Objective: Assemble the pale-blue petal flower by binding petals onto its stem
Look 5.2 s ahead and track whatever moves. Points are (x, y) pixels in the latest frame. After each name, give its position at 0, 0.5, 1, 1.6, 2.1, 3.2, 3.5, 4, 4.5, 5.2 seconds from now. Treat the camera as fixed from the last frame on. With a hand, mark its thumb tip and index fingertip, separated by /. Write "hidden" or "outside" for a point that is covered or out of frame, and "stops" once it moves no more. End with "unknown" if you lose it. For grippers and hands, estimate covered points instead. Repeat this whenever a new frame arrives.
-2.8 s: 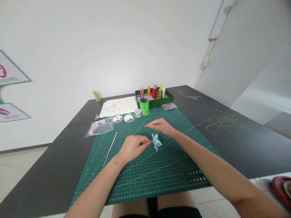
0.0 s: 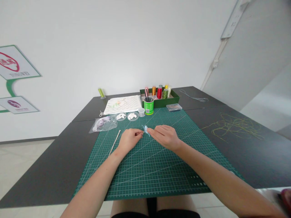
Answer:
pale-blue petal flower on stem: (146, 130) (156, 142) (158, 144) (157, 143) (156, 137) (142, 128) (148, 135) (156, 143) (157, 141) (140, 121)
left hand: (142, 134)/(145, 137) (149, 143)/(152, 146) (149, 144)/(150, 147) (149, 144)/(150, 146) (148, 139)/(149, 139) (137, 130)/(138, 133) (143, 137)/(143, 139) (150, 145)/(149, 147) (151, 143)/(149, 145) (137, 125)/(136, 126)
right hand: (151, 132)/(147, 132) (152, 127)/(150, 128) (151, 125)/(150, 127) (151, 125)/(150, 127) (152, 126)/(152, 128) (148, 131)/(147, 134) (149, 129)/(148, 132) (150, 127)/(149, 129) (150, 127)/(150, 130) (147, 133)/(148, 138)

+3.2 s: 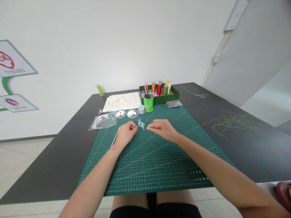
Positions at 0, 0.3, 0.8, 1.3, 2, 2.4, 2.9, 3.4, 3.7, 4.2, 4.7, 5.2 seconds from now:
pale-blue petal flower on stem: (141, 125) (147, 132) (155, 140) (156, 138) (140, 118) (143, 124) (156, 139) (156, 136) (149, 126) (140, 119) (147, 129) (156, 139)
left hand: (136, 128)/(137, 130) (142, 134)/(142, 136) (149, 142)/(149, 143) (150, 140)/(148, 142) (136, 122)/(135, 123) (140, 127)/(139, 129) (149, 142)/(149, 144) (149, 138)/(149, 141) (144, 129)/(143, 131) (137, 123)/(136, 125) (141, 132)/(142, 134) (148, 139)/(149, 141)

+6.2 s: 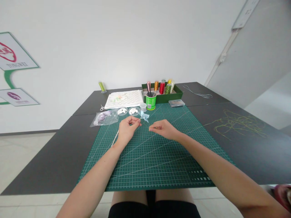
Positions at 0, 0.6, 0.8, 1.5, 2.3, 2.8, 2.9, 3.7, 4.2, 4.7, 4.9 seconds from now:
pale-blue petal flower on stem: (144, 116) (148, 124) (154, 134) (159, 138) (144, 116) (144, 118) (145, 121) (160, 138) (157, 130) (144, 116) (143, 116)
left hand: (141, 120)/(140, 122) (144, 129)/(144, 131) (149, 135)/(148, 137) (152, 139)/(151, 140) (142, 120)/(140, 122) (140, 122)/(139, 124) (141, 124)/(141, 125) (152, 140)/(153, 141) (150, 132)/(151, 133) (140, 120)/(139, 122) (139, 121)/(139, 122)
right hand: (149, 130)/(148, 132) (150, 127)/(150, 131) (151, 124)/(151, 127) (152, 124)/(152, 126) (150, 127)/(149, 131) (149, 130)/(148, 133) (149, 130)/(149, 133) (152, 122)/(153, 124) (154, 124)/(153, 126) (149, 129)/(150, 133) (148, 130)/(148, 134)

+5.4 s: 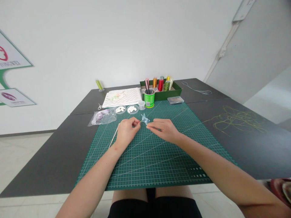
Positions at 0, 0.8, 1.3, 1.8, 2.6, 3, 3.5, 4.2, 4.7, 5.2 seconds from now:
pale-blue petal flower on stem: (145, 119) (159, 135) (157, 130) (142, 113) (149, 126) (158, 135) (157, 132) (139, 112) (146, 118) (154, 130)
left hand: (139, 123)/(140, 125) (152, 136)/(151, 138) (149, 131)/(149, 134) (137, 118)/(137, 120) (142, 127)/(143, 128) (150, 135)/(150, 136) (149, 132)/(149, 134) (138, 117)/(137, 119) (140, 123)/(141, 125) (147, 130)/(146, 133)
right hand: (148, 127)/(146, 129) (151, 118)/(152, 121) (151, 122)/(151, 124) (148, 124)/(148, 127) (150, 123)/(149, 124) (152, 118)/(152, 121) (152, 119)/(152, 121) (147, 127)/(147, 130) (149, 126)/(148, 129) (150, 123)/(149, 125)

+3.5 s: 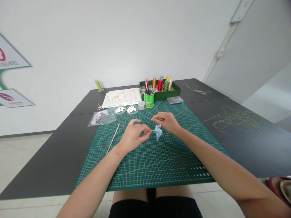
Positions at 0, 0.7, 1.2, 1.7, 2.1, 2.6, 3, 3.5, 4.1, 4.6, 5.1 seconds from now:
pale-blue petal flower on stem: (158, 131) (140, 112) (146, 118) (154, 130) (157, 134) (158, 131) (143, 114) (141, 114) (153, 129) (160, 134) (156, 128)
left hand: (150, 132)/(150, 134) (138, 117)/(137, 119) (141, 123)/(142, 125) (147, 130)/(146, 133) (149, 134)/(149, 137) (150, 132)/(150, 133) (137, 118)/(138, 120) (136, 119)/(137, 121) (146, 129)/(147, 132) (152, 134)/(151, 137) (147, 129)/(148, 131)
right hand: (152, 119)/(152, 121) (148, 127)/(147, 130) (149, 126)/(148, 129) (151, 123)/(150, 125) (151, 120)/(151, 123) (152, 120)/(152, 122) (148, 123)/(148, 127) (148, 129)/(147, 130) (153, 123)/(151, 124) (154, 117)/(152, 120) (152, 123)/(151, 126)

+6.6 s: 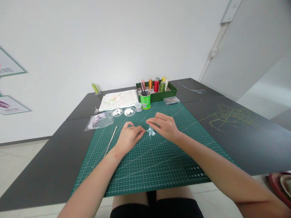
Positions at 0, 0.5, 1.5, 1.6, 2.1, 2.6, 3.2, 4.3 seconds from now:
pale-blue petal flower on stem: (151, 131) (156, 135) (133, 114) (135, 114) (143, 124) (153, 135) (155, 135) (156, 137)
left hand: (144, 131)/(144, 133) (148, 135)/(147, 135) (132, 119)/(132, 121) (132, 120)/(132, 122) (137, 128)/(139, 130) (145, 136)/(146, 138) (146, 137)/(147, 139) (148, 138)/(147, 140)
right hand: (149, 122)/(147, 122) (150, 117)/(149, 119) (144, 129)/(144, 131) (144, 130)/(144, 132) (146, 128)/(145, 130) (149, 121)/(147, 122) stops

